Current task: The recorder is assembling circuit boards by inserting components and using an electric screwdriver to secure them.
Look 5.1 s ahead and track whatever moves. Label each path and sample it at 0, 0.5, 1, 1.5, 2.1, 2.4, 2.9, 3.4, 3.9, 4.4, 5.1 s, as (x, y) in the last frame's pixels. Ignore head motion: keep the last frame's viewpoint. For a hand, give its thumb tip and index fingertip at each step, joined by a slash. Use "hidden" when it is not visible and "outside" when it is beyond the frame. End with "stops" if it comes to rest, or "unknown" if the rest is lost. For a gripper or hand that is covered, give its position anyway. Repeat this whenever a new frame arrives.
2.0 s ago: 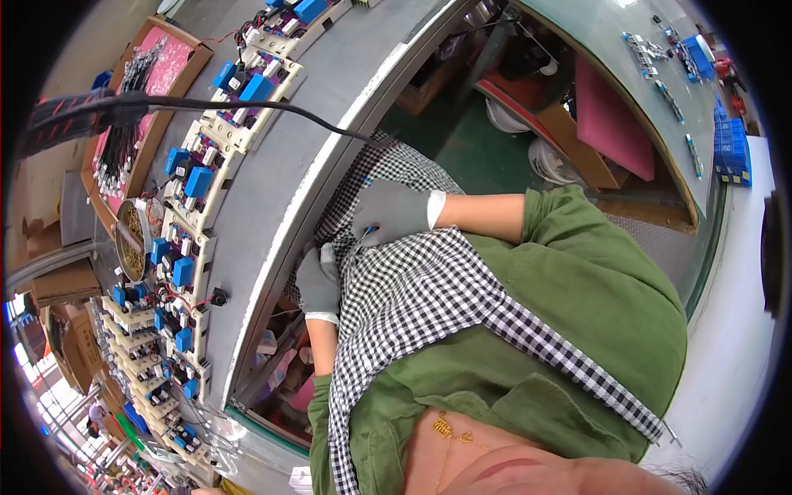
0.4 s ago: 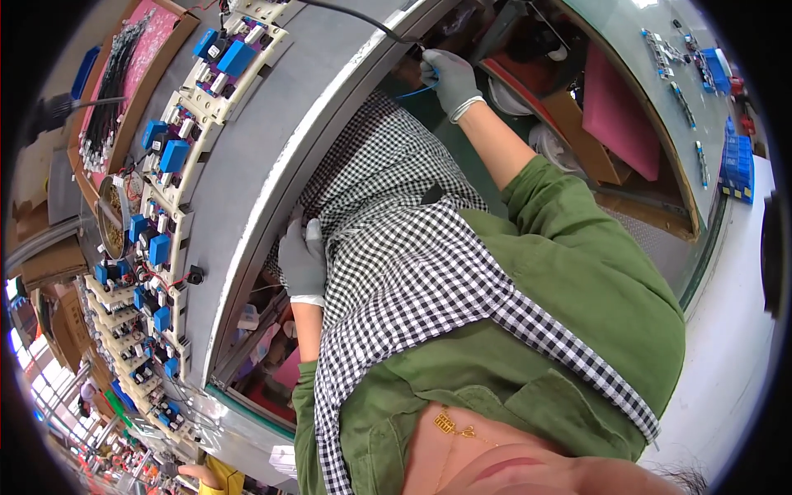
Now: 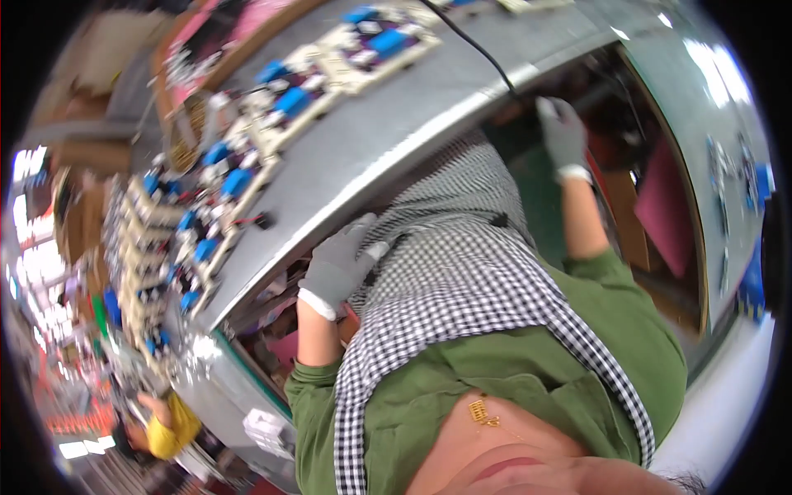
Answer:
black and orange electric screwdriver: hidden hidden hidden (121, 117) (69, 180) (98, 147) (169, 72) (179, 76) (142, 81) (141, 73) (91, 193)
small brass screw: hidden hidden hidden hidden (178, 201) (91, 250) (168, 173) hidden hidden hidden hidden
left hand: (373, 239)/(360, 212) (210, 125)/(212, 113) (201, 131)/(197, 126) (169, 147)/(150, 125) (191, 203)/(112, 200) (222, 196)/(133, 177) (298, 206)/(236, 154) (289, 209)/(234, 157) (222, 146)/(227, 131) (192, 137)/(182, 141) (201, 222)/(165, 206)
right hand: (534, 98)/(536, 99) (127, 56)/outside unknown

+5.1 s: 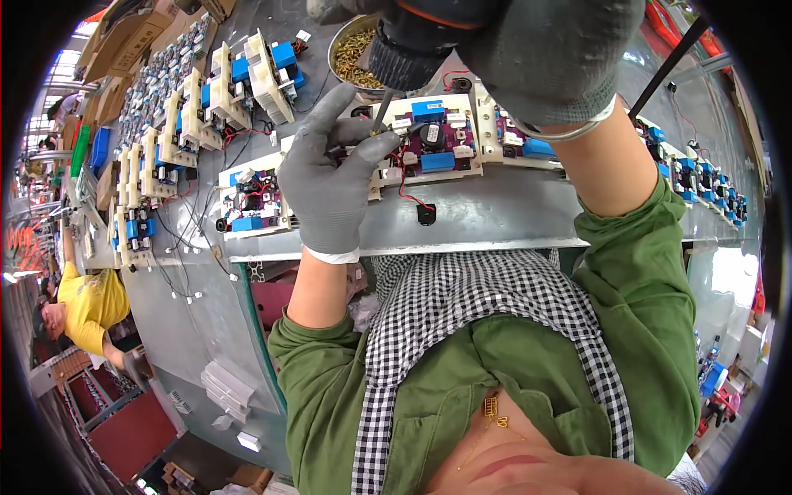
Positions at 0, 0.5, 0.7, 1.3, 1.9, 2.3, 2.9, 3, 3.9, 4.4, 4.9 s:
black and orange electric screwdriver: (427, 31) (381, 47) (388, 53) (396, 53) (392, 43) (478, 35) (515, 52) (510, 52) (535, 65) (511, 60) (520, 107)
small brass screw: (374, 132) (378, 104) (384, 109) (382, 110) hidden hidden hidden hidden hidden hidden hidden
small brass screw: hidden hidden hidden hidden hidden hidden hidden hidden (412, 112) (402, 117) (490, 163)
left hand: (385, 138)/(345, 90) (403, 168)/(375, 110) (404, 175)/(382, 137) (407, 177)/(383, 142) (386, 138)/(374, 118) (383, 66)/(387, 61) (375, 58)/(379, 50) (375, 65)/(379, 59) (390, 116)/(401, 102) (390, 129)/(393, 106) (444, 187)/(446, 132)

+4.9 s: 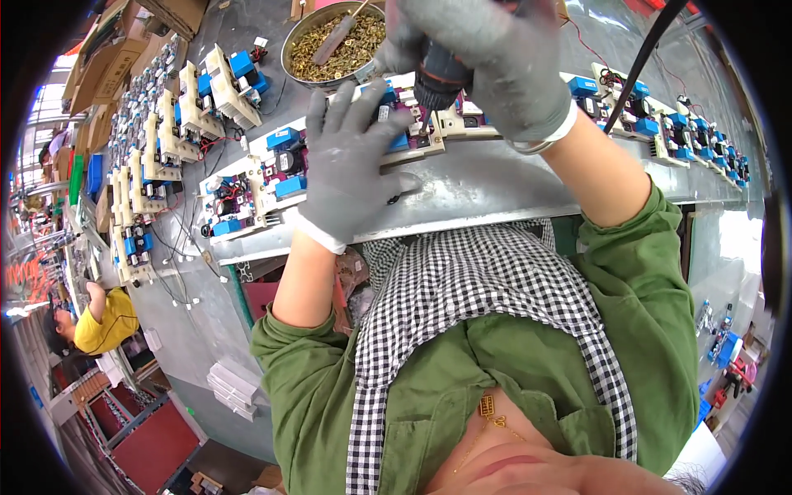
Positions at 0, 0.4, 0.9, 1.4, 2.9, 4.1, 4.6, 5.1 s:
black and orange electric screwdriver: (445, 64) (437, 33) (422, 55) outside hidden (448, 58) (339, 117) (324, 146)
left hand: (413, 171)/(404, 113) (409, 163)/(408, 128) (326, 44)/(329, 29) (337, 47)/(328, 39) outside (338, 172)/(333, 161) (343, 159)/(339, 160) (350, 164)/(345, 164)
right hand: (378, 8)/outside (332, 76)/(345, 38) outside unknown

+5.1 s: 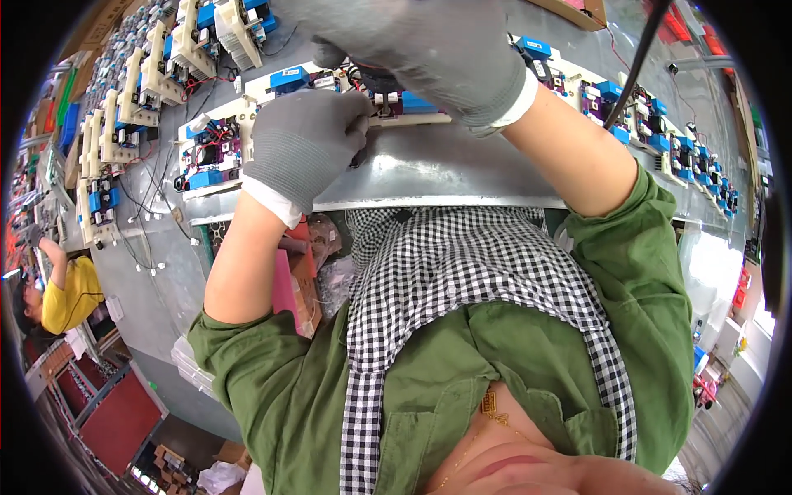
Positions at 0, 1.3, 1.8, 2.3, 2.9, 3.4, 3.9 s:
black and orange electric screwdriver: (377, 74) outside outside outside outside outside outside

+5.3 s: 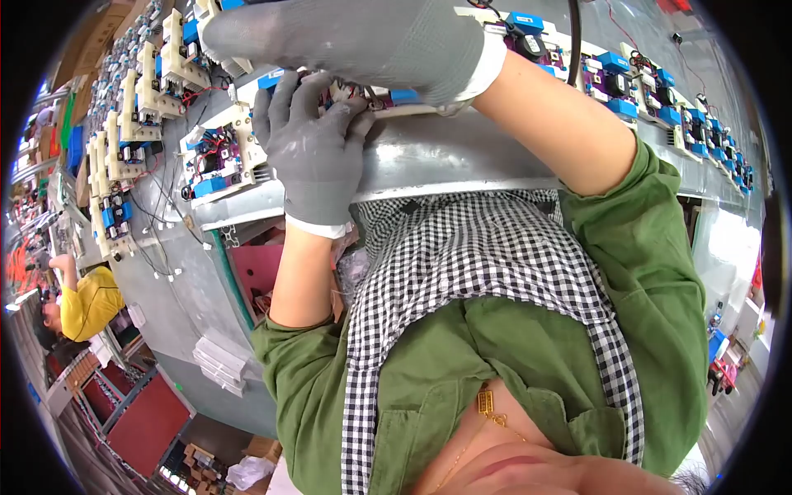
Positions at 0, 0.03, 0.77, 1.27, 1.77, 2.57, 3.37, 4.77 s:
black and orange electric screwdriver: hidden hidden outside outside outside (479, 20) outside outside
purple circuit board on cream base: (396, 99) (396, 99) (396, 99) (396, 99) (396, 99) (396, 99) (396, 99) (102, 264)
left hand: (369, 119)/(353, 105) (369, 122)/(351, 105) (404, 120)/(362, 72) (403, 125)/(363, 73) (397, 123)/(358, 78) (387, 113)/(355, 73) (382, 115)/(353, 72) (117, 245)/(89, 268)

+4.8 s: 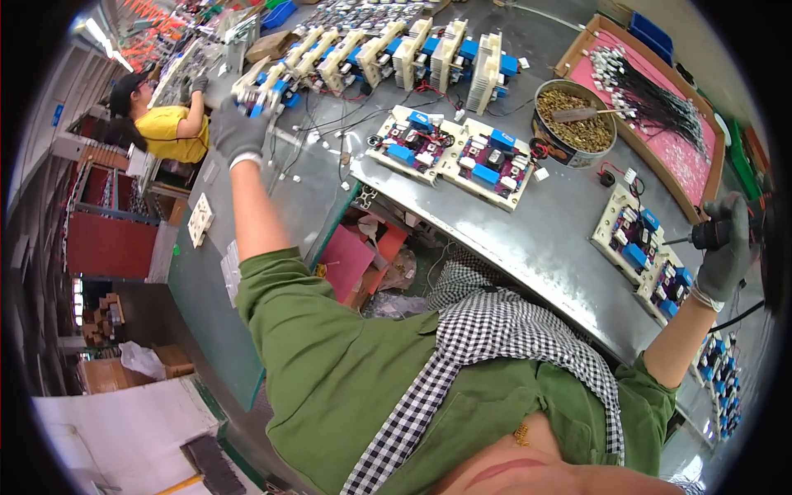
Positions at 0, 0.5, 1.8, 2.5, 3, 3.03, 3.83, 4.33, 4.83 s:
black and orange electric screwdriver: (718, 233) (722, 222) (691, 203) (685, 177) (680, 168) (675, 165) (662, 151) (669, 159) (651, 162)
purple circuit board on cream base: (251, 104) (279, 137) (268, 149) stops
small brass screw: hidden hidden hidden hidden (588, 192) (584, 192) (571, 182) (553, 180) (553, 185)
left hand: (272, 107)/(235, 94) (279, 139)/(262, 122) (561, 118)/(559, 108) (571, 122)/(577, 119) (587, 195)/(589, 165) (585, 195)/(586, 166) (567, 190)/(565, 160) (548, 190)/(528, 157) (562, 197)/(539, 137)
right hand: (739, 201)/(731, 196) (729, 183)/(720, 183) (708, 143)/(716, 128) (682, 135)/(677, 141) (727, 148)/(705, 148) (726, 145)/(703, 148) (726, 122)/(691, 119) (701, 88)/(689, 49) (705, 84)/(662, 47)

